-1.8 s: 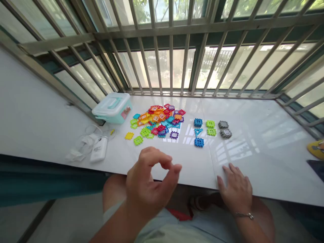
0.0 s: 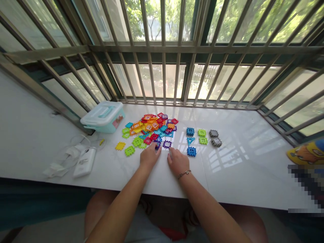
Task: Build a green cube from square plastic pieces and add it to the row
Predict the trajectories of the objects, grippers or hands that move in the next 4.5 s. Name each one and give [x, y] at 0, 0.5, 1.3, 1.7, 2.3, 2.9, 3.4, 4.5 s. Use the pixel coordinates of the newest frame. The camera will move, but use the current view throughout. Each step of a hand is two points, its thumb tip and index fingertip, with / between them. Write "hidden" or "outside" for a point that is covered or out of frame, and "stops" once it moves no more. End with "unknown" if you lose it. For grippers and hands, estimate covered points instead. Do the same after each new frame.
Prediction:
purple square piece with white window: [167, 144] [167, 144] [167, 144] [167, 144] [171, 148] [172, 150] [173, 149] [169, 150]
purple square piece with white window: [157, 145] [158, 148] [166, 152] [163, 152] [164, 150] [163, 148] [164, 148] [166, 151]
left hand: [160, 148]/[157, 147] [160, 148]/[158, 147] [161, 148]/[161, 150] [165, 151]/[162, 146] [165, 151]/[163, 148] [161, 150]/[162, 148] [162, 151]/[162, 148] [165, 156]/[165, 149]

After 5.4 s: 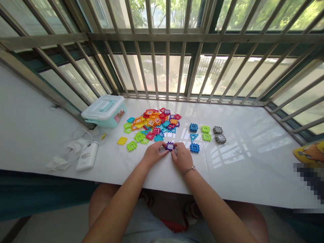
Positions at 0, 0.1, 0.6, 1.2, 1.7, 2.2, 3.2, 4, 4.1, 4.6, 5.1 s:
purple square piece with white window: [171, 146] [171, 146] [171, 144] [171, 145] [170, 145] [170, 145] [170, 145] [170, 145] [170, 145] [173, 144] [179, 137]
purple square piece with white window: [170, 147] [170, 147] [171, 146] [171, 146] [170, 146] [170, 146] [170, 147] [170, 147] [170, 147] [173, 146] [179, 139]
left hand: [167, 151]/[166, 147] [167, 151]/[166, 148] [165, 150]/[166, 149] [165, 150]/[166, 149] [166, 150]/[166, 149] [165, 151]/[166, 149] [164, 151]/[166, 149] [167, 150]/[166, 146] [168, 151]/[167, 146] [172, 148]/[172, 146] [178, 141]/[179, 140]
right hand: [174, 150]/[173, 146] [174, 150]/[173, 146] [175, 150]/[174, 145] [174, 150]/[174, 145] [174, 150]/[174, 145] [174, 150]/[173, 146] [175, 151]/[173, 146] [180, 168]/[177, 164] [185, 173]/[182, 169] [216, 174]/[216, 174] [217, 174]/[216, 175]

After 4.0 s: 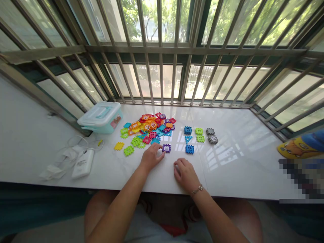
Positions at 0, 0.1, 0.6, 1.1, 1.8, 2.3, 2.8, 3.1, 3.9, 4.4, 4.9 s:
purple square piece with white window: [167, 148] [167, 148] [169, 147] [175, 140] stops
purple square piece with white window: [167, 149] [167, 149] [169, 148] [175, 141] stops
solid turquoise square piece: [155, 142] [155, 142] [155, 142] [155, 142] [155, 142] [155, 142] [155, 142] [155, 142] [155, 142] [161, 150] [161, 153]
left hand: [163, 152]/[162, 149] [165, 153]/[164, 148] [168, 151]/[169, 149] [174, 144]/[175, 143] [172, 144]/[173, 142] [172, 144]/[172, 143] [165, 164]/[167, 165] [162, 170]/[165, 170] [161, 156]/[157, 147] [162, 155]/[162, 153] [163, 156]/[162, 151]
right hand: [177, 169]/[174, 165] [181, 174]/[179, 170] [211, 172]/[211, 173] stops

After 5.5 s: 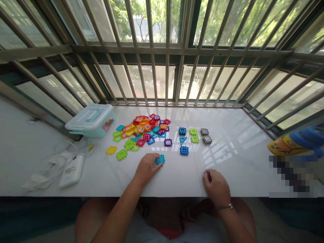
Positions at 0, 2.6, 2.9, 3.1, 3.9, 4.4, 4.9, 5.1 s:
solid turquoise square piece: [160, 160] [187, 163] stops

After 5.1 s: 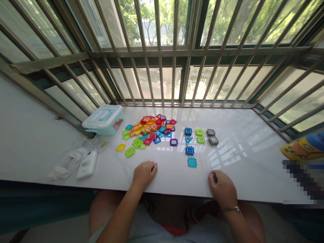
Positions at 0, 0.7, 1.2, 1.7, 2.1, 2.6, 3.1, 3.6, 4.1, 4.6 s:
lime green square piece: [130, 152] [130, 152] [130, 152] [130, 152] [130, 152] [130, 152] [150, 155] [166, 163] [178, 170] [178, 170]
lime green square piece: hidden hidden hidden hidden hidden hidden [149, 157] [162, 166] [165, 169] [161, 169]
left hand: [155, 164]/[152, 171] [155, 164]/[152, 171] [155, 164]/[152, 171] [155, 164]/[152, 171] [153, 163]/[152, 167] [148, 156]/[138, 150] [152, 160]/[151, 155] [163, 170]/[163, 165] [166, 175]/[168, 166] [163, 173]/[163, 166]

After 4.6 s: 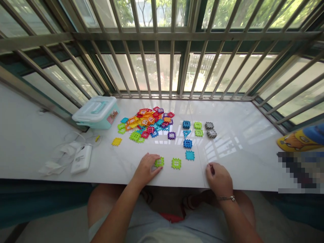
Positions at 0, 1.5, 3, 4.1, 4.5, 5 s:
lime green square piece: [159, 162] [163, 164] stops
left hand: [161, 166]/[161, 159] [159, 166]/[160, 163] [164, 171]/[160, 170] [164, 170]/[160, 167] [164, 170]/[162, 160] [164, 170]/[160, 163]
right hand: [209, 166]/[209, 168] [179, 166]/[178, 161] [179, 168]/[179, 168] stops

